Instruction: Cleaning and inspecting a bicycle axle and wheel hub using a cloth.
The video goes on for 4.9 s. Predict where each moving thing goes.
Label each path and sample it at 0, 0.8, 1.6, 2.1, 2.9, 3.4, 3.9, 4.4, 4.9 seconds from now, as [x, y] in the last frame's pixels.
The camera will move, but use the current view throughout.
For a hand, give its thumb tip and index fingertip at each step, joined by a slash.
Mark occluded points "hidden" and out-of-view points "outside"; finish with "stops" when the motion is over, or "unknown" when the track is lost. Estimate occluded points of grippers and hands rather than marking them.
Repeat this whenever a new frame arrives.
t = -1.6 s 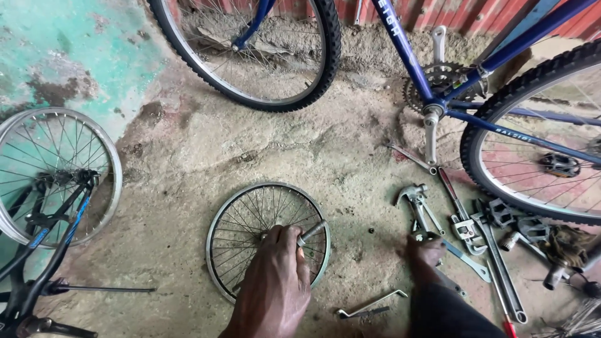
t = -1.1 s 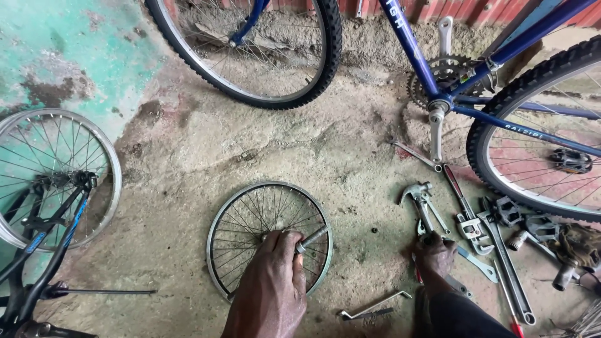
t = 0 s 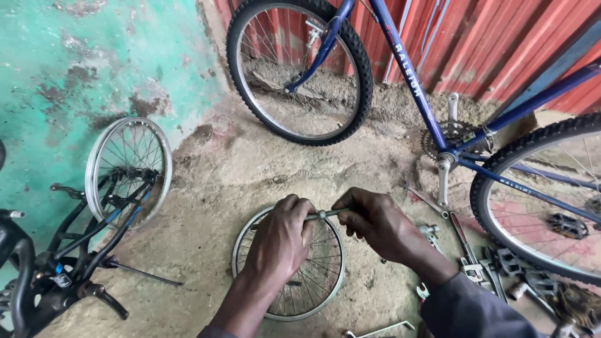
threaded steel axle with cone: [306, 218] [310, 219] [307, 215] [319, 208] [315, 190] [320, 190] [351, 210] [329, 194] [326, 197]
left hand: [312, 223]/[309, 213] [302, 228]/[300, 228] [297, 222]/[296, 223] [295, 224]/[290, 227] [297, 190]/[304, 183] [297, 189]/[302, 183] [336, 219]/[336, 222] [327, 189]/[336, 176] [325, 197]/[333, 193]
right hand: [340, 212]/[340, 217] [346, 196]/[351, 222] [347, 203]/[347, 215] [359, 195]/[353, 193] [358, 198]/[356, 189] [372, 184]/[366, 208] [382, 178]/[379, 182] [363, 191]/[354, 212] [364, 199]/[356, 195]

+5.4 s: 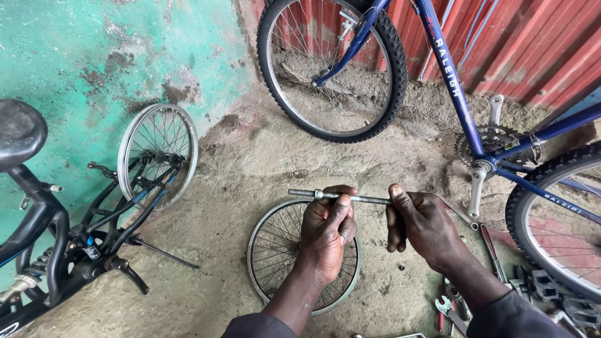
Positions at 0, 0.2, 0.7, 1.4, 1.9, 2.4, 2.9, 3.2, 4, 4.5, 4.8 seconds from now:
right hand: [391, 187]/[386, 226] [384, 198]/[372, 205] [384, 194]/[379, 220] [383, 195]/[383, 209] [381, 197]/[377, 202] [390, 186]/[384, 218] [380, 201]/[378, 206] [386, 189]/[384, 221] [386, 189]/[379, 220] [385, 192]/[382, 213] [380, 197]/[377, 202]

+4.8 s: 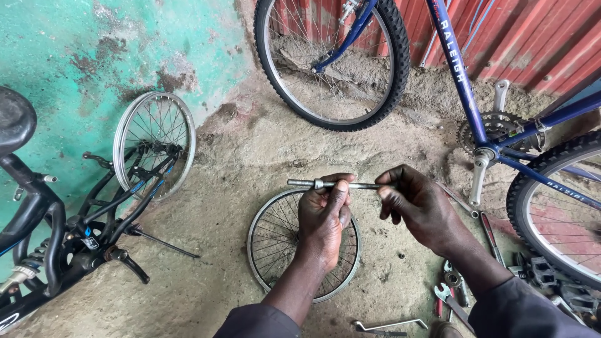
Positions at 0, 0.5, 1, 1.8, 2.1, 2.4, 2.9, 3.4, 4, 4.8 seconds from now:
threaded steel axle with cone: [345, 185] [345, 176] [356, 179] [366, 226] [377, 235] [371, 236] [383, 222] [373, 225] [385, 213] [380, 198]
small dark nut: hidden hidden hidden [312, 229] [328, 234] [339, 226] [355, 213] [326, 191] [334, 197] hidden
left hand: [345, 185]/[353, 181] [328, 174]/[343, 164] [304, 183]/[308, 174] [298, 185]/[328, 187] [282, 194]/[338, 189] [303, 195]/[353, 188] [357, 219]/[360, 203] [323, 193]/[329, 185] [337, 202]/[335, 187] [305, 189]/[320, 197]
right hand: [383, 186]/[379, 191] [392, 177]/[384, 203] [397, 185]/[397, 176] [358, 226]/[357, 237] [346, 244]/[351, 231] [349, 232]/[353, 238] [370, 201]/[360, 221] [366, 226]/[360, 215] [373, 214]/[374, 205] [380, 200]/[373, 190]

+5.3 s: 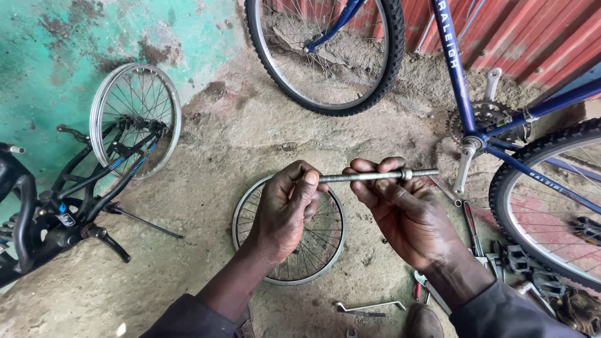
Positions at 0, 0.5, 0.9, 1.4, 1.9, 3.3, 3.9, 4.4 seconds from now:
threaded steel axle with cone: [370, 176] [366, 180] [370, 181] [369, 186] [362, 185] [361, 179] [357, 205] [359, 205]
left hand: [314, 172]/[326, 189] [313, 182]/[312, 195] [311, 186]/[314, 188] [304, 187]/[312, 182] [297, 183]/[304, 177] [299, 179]/[313, 170] [309, 196]/[307, 183] [312, 196]/[317, 181]
right hand: [379, 184]/[380, 168] [383, 189]/[378, 171] [380, 193]/[380, 170] [374, 196]/[376, 178] [374, 194]/[380, 179] [391, 192]/[403, 177] [348, 210]/[341, 194] [347, 208]/[341, 196]

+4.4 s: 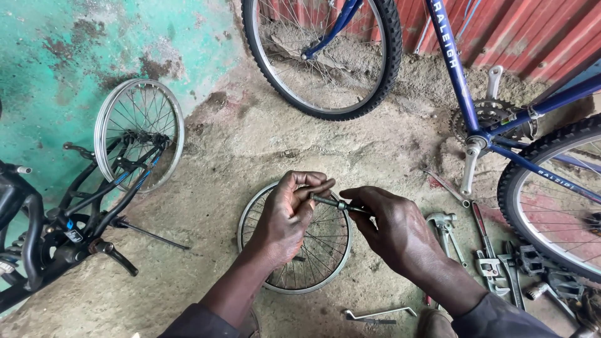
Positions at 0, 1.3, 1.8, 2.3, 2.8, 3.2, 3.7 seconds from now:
threaded steel axle with cone: [362, 210] [361, 194] [357, 198] [360, 194] [359, 195] [358, 199] [355, 202]
small dark nut: [311, 196] [304, 181] stops
left hand: [313, 203]/[318, 187] [304, 188]/[306, 170] stops
right hand: [350, 214]/[342, 202] [360, 202]/[356, 194] [360, 207]/[361, 198] [361, 199]/[363, 196] [363, 201]/[361, 193] [360, 202]/[365, 198] [355, 206]/[362, 207]

